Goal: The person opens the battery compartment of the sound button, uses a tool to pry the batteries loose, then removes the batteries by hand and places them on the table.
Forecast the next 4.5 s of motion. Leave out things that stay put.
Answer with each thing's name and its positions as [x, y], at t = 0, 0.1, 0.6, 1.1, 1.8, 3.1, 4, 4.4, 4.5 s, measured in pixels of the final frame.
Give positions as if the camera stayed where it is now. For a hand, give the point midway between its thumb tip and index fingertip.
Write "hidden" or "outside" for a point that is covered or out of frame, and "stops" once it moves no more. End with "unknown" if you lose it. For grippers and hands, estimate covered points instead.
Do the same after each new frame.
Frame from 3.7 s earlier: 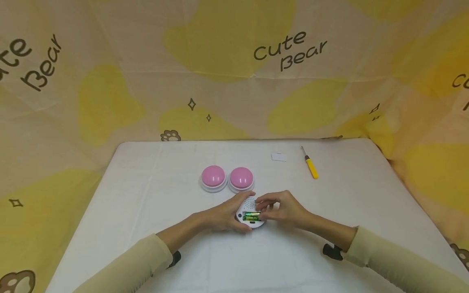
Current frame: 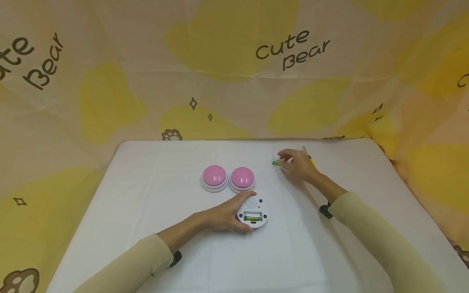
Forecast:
pink and white sound button: [253, 212] [253, 212] [253, 212] [248, 211] [247, 210] [253, 211] [247, 208] [236, 186] [230, 179]
green battery: [253, 218] [253, 218] [253, 218] [249, 219] [248, 218] [265, 178] [278, 167] stops
left hand: [252, 211] [252, 211] [253, 211] [252, 211] [251, 211] [252, 211] [246, 207] [234, 186] [228, 179]
right hand: [277, 160] [275, 161] [254, 198] [246, 216] [245, 219] [263, 176] [277, 166] stops

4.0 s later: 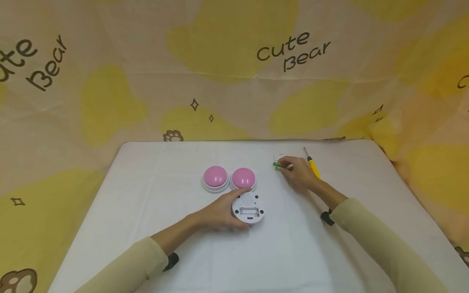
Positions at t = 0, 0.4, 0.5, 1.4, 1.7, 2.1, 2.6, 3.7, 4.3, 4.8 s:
pink and white sound button: [248, 208] [238, 186] [232, 180] [190, 170] [189, 172] stops
pink and white sound button: [215, 178] [215, 178] [215, 178] [215, 178] [215, 178] [215, 178] [215, 178] [218, 178] [218, 172] [229, 167]
left hand: [247, 207] [235, 186] [229, 179] [186, 167] [184, 170] [183, 171] [201, 169] [218, 177] [219, 168] [225, 160]
right hand: [277, 167] [277, 169] [277, 169] [293, 156] [299, 151] [299, 146] [290, 153] [265, 171] stops

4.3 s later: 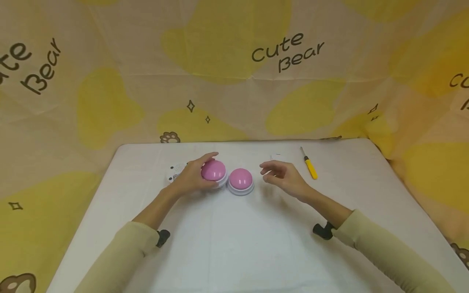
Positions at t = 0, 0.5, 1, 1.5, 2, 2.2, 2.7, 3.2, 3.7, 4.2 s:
pink and white sound button: [214, 173] [224, 167] [229, 171] [229, 174] [239, 195] [241, 201] [246, 207] stops
white battery cover: hidden hidden hidden [230, 166] [239, 188] [243, 194] [247, 200] stops
left hand: [216, 169] [221, 160] [224, 162] [227, 168] [238, 192] [243, 198] [247, 208] stops
right hand: [259, 173] [259, 172] [258, 174] [259, 174] [260, 175] [259, 179] [253, 194] [249, 204] stops

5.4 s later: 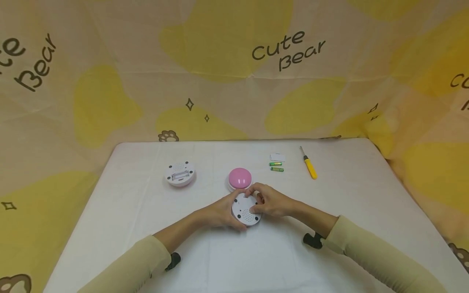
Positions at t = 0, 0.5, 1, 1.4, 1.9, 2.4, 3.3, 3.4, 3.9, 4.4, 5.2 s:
white battery cover: [247, 202] [247, 202] [247, 200] [248, 200] [252, 195] [266, 183] [276, 177] stops
right hand: [245, 205] [246, 205] [247, 205] [247, 202] [254, 192] [269, 181] [277, 175] [277, 175] [279, 174] [300, 157] [303, 163]

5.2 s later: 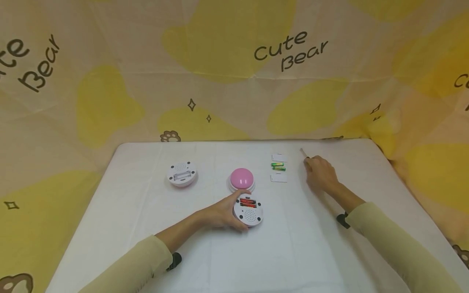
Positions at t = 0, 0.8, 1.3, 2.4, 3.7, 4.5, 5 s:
yellow-handled screwdriver: [309, 160] [294, 170] [285, 182] [277, 198] stops
right hand: [305, 163] [290, 171] [279, 183] [272, 198] stops

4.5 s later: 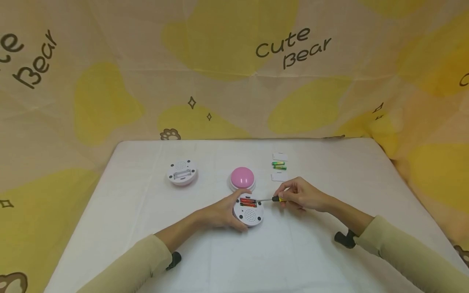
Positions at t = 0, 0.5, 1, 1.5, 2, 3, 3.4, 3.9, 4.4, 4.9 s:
right hand: [275, 198] [276, 198] [277, 199] [279, 200] [280, 198] [281, 199] [280, 200] [278, 206] [275, 211] [274, 212]

